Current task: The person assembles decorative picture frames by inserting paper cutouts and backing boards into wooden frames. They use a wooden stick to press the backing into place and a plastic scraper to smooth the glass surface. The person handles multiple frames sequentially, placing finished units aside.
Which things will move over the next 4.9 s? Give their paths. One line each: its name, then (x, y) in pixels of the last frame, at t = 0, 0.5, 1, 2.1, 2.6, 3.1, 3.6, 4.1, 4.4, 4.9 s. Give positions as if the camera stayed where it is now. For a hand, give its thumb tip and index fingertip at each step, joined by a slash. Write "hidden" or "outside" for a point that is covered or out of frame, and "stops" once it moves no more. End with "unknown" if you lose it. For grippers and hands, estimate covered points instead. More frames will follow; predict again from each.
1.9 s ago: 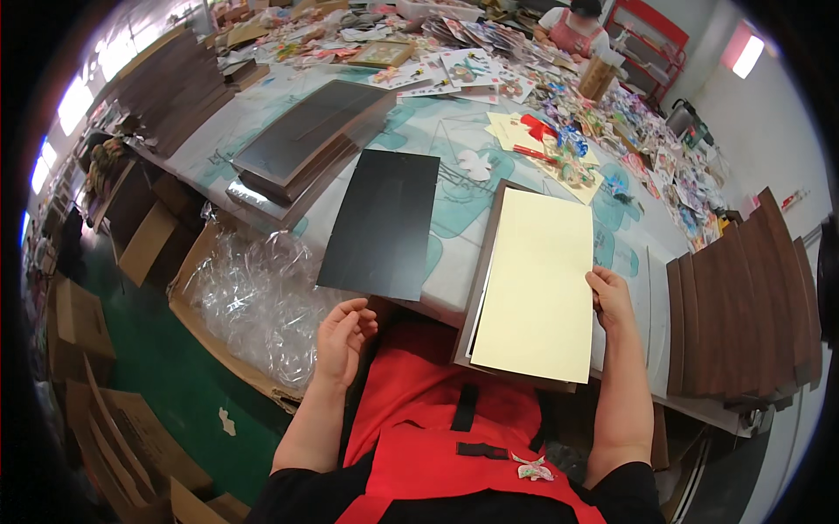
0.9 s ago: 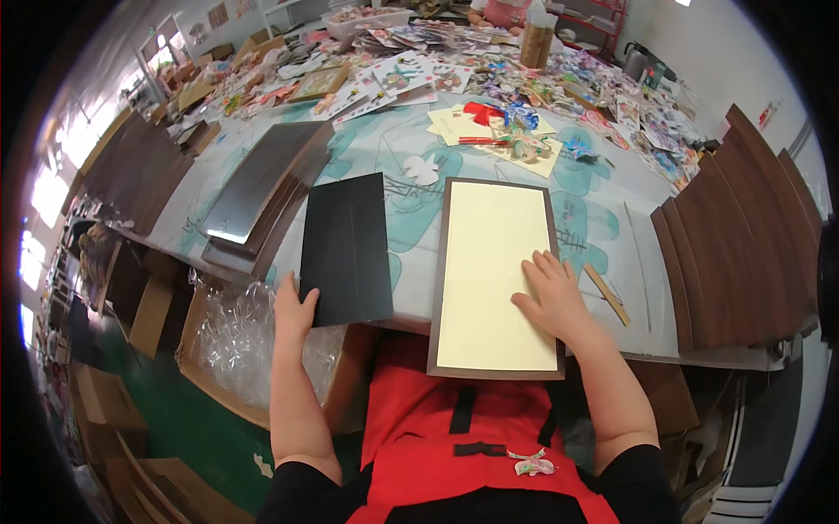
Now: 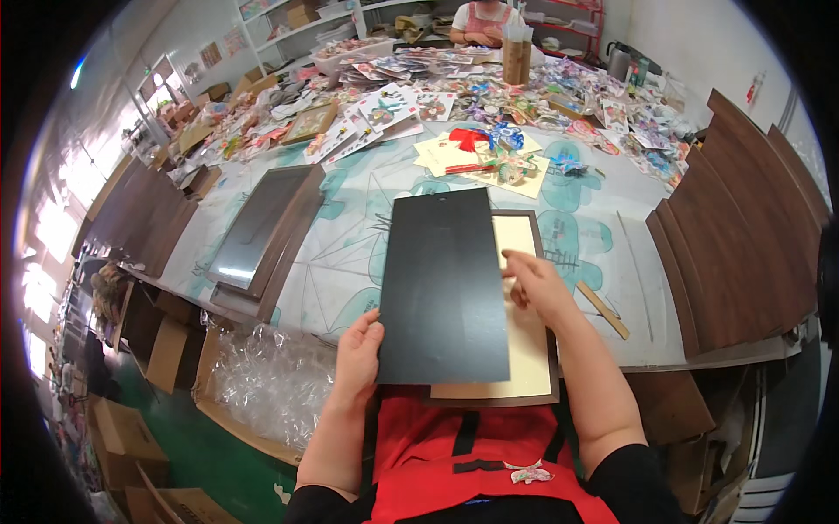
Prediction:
brown wooden picture frame: (489, 304) (489, 304) (490, 305) (292, 361) (263, 420) (255, 425) (282, 376) (259, 412) (293, 396) (286, 427)
cream paper sheet with blue fish cutout: (522, 321) hidden hidden (337, 380) (300, 443) (271, 438) (293, 392) (264, 428) (308, 410) (298, 445)
black backing board: (443, 288) (488, 303) (490, 304) hidden hidden hidden hidden hidden hidden hidden
left hand: (381, 325)/(390, 309) (441, 355)/(433, 330) (444, 341)/(429, 302) (311, 297)/(350, 272) (232, 339)/(241, 292) unknown
right hand: (508, 267)/(501, 253) (540, 299)/(542, 281) (557, 309)/(561, 296) (396, 508)/(368, 491) (405, 513)/(365, 512) (404, 506)/(370, 506) (428, 473)/(406, 474) (409, 472)/(383, 472) (426, 479)/(399, 482) (429, 482)/(404, 491)

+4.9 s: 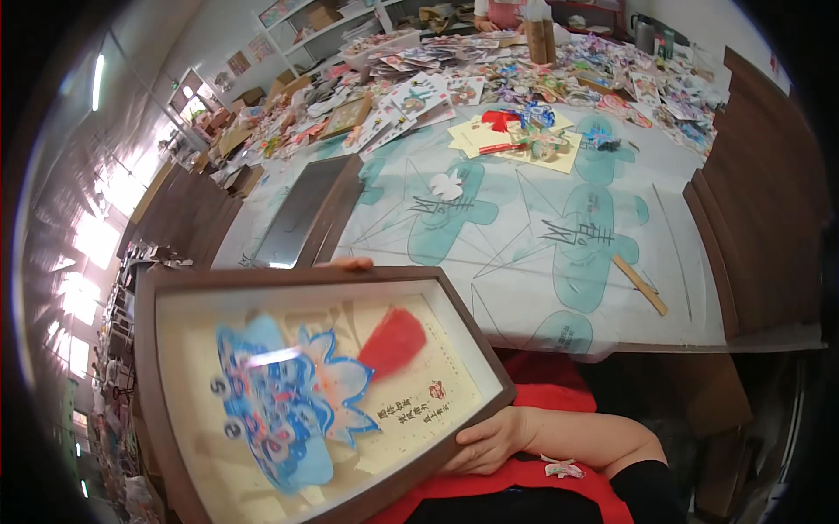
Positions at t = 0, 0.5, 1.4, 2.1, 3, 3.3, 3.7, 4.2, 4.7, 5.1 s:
brown wooden picture frame: (321, 389) (317, 396) (329, 329) (515, 282) (538, 256) stops
cream paper sheet with blue fish cutout: (321, 392) (317, 397) (336, 322) hidden hidden hidden hidden hidden hidden hidden
black backing board: hidden hidden hidden (515, 282) (538, 256) stops
flat wooden stick: (640, 284) (640, 284) (640, 284) (640, 284) (641, 263) (593, 200) (539, 180) (531, 185) (496, 202) (499, 206)
right hand: (453, 451)/(427, 457) (441, 446)/(411, 456) (453, 421)/(430, 424) (575, 332)/(580, 279) (646, 266)/(649, 265) (603, 205)/(599, 204) (543, 182)/(538, 177) (540, 194)/(531, 184) (513, 211)/(500, 203) (515, 219)/(505, 209)

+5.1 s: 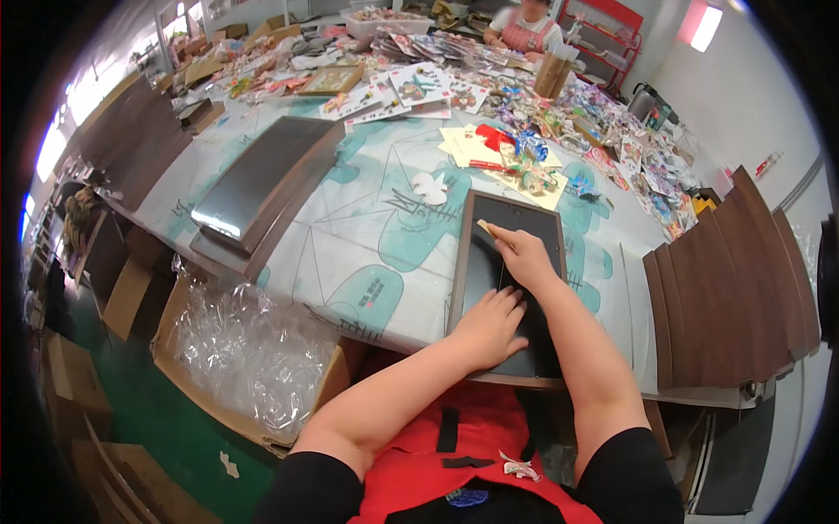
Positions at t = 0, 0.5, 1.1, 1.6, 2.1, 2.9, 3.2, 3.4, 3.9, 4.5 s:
flat wooden stick: (488, 229) (473, 308) (566, 263) (564, 256) (581, 286) (548, 308) (552, 364) (536, 377) (531, 376) (606, 332)
left hand: (524, 346)/(525, 303) (499, 389)/(509, 349) (499, 389)/(505, 352) (498, 390)/(504, 355) (498, 388)/(505, 353) (496, 387)/(505, 352) (496, 386)/(512, 348) (512, 389)/(527, 351) (510, 392)/(524, 362) (443, 291)/(442, 262)
right hand: (497, 245)/(489, 232) (494, 321)/(481, 309) (569, 270)/(563, 256) (563, 271)/(563, 261) (579, 297)/(575, 283) (552, 332)/(555, 307) (561, 366)/(562, 364) (542, 381)/(551, 380) (535, 378)/(544, 381) (569, 337)/(587, 301)

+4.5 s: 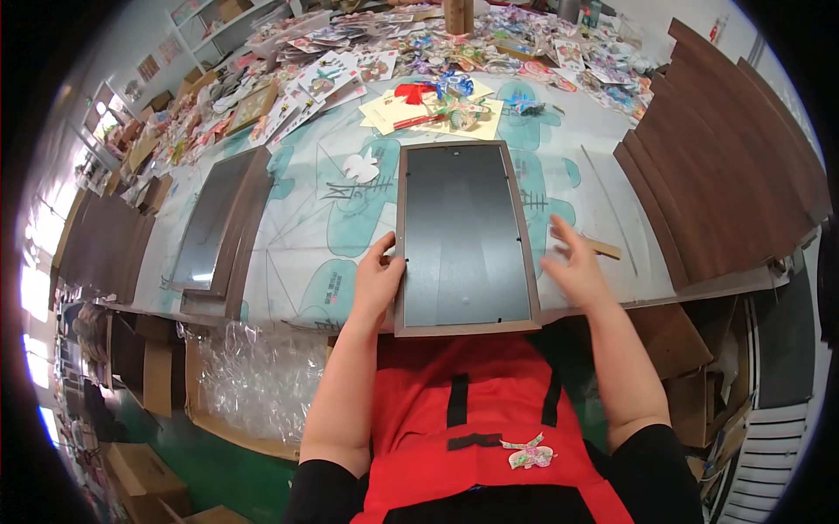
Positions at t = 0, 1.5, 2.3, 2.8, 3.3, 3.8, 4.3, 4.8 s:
brown wooden picture frame: (463, 236) (467, 242) (467, 247) (495, 184) (471, 172) (453, 147) (473, 138) (475, 110)
cream paper sheet with blue fish cutout: hidden hidden hidden hidden (472, 178) (460, 155) (473, 141) (481, 117)
left hand: (398, 262)/(390, 234) (412, 277)/(396, 245) (417, 310)/(411, 295) (451, 337)/(460, 304) (335, 197)/(319, 174) (509, 188)/(480, 109) (348, 201)/(334, 162) (429, 225)/(367, 174)
right hand: (545, 262)/(553, 218) (523, 241)/(524, 214) (490, 336)/(490, 284) (543, 298)/(559, 249) (600, 300)/(577, 252) (573, 292)/(551, 246) (584, 286)/(561, 237) (564, 300)/(529, 248)

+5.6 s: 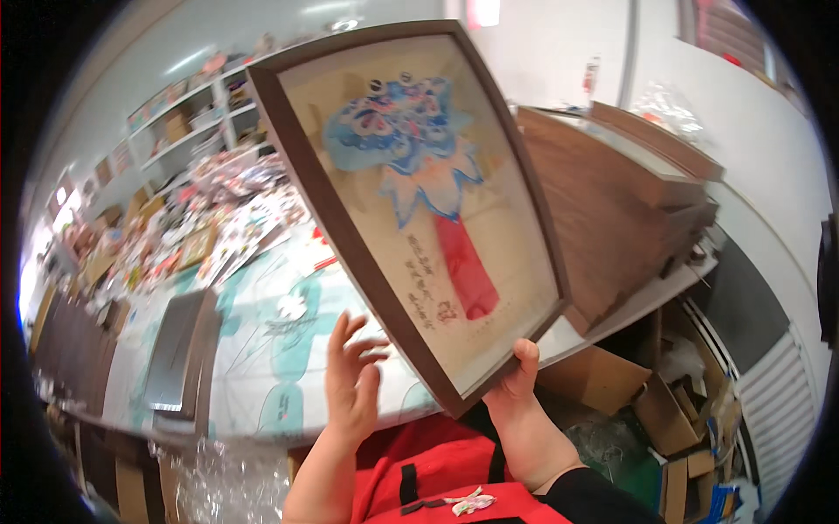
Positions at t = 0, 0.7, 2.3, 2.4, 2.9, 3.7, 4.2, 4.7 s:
brown wooden picture frame: (419, 210) (617, 107) hidden hidden hidden hidden hidden hidden
brown wooden picture frame: (178, 351) (178, 351) (176, 356) (179, 356) (194, 357) (310, 364) (353, 368) (359, 367)
clear plastic wrap: hidden hidden (178, 355) (181, 356) (195, 357) (310, 364) (353, 368) (359, 367)
left hand: (369, 365)/(338, 313) (352, 407)/(351, 391) (215, 405)/(187, 384) (228, 401)/(200, 378) (207, 387)/(213, 387) (326, 433)/(332, 422) (283, 361)/(276, 346) (272, 357)/(264, 354)
right hand: (518, 343)/(485, 311) (686, 115)/(678, 124) (637, 253)/(649, 232) (589, 281)/(596, 258) (530, 362)/(526, 352) (531, 323)/(535, 322) (511, 351)/(506, 360) (450, 363)/(445, 375)

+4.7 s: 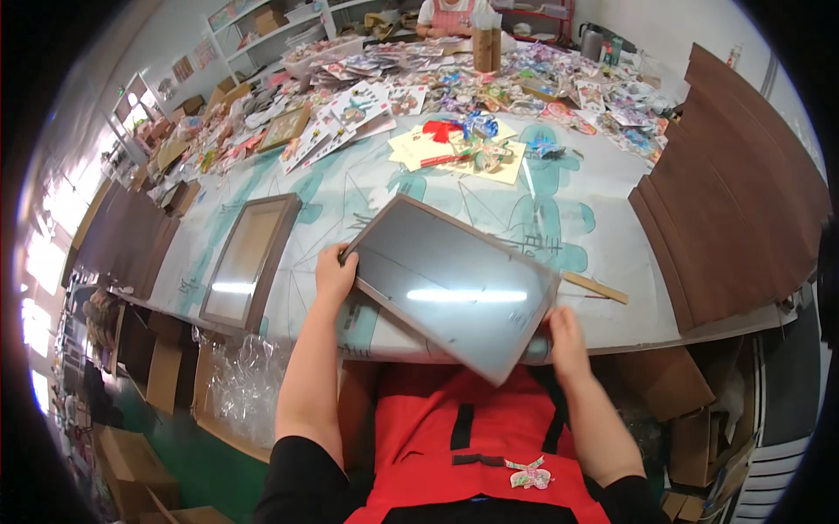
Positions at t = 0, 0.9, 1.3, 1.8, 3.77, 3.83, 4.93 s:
long thin metal blade: hidden (566, 269) (621, 262) (613, 264) (620, 281) stops
clear plastic wrap: (450, 284) (449, 282) (449, 282) (449, 282) (399, 250) (376, 271) (356, 327)
left hand: (353, 254)/(344, 248) (403, 330)/(396, 310) (403, 331)/(396, 311) (455, 322)/(443, 290) (353, 209)/(367, 205) (309, 227)/(320, 219) (417, 350)/(407, 334)
right hand: (555, 313)/(545, 324) (473, 315)/(471, 322) (531, 292)/(526, 296) (627, 297)/(629, 297) (544, 266)/(543, 246) (547, 265)/(544, 246) (559, 265)/(554, 251)

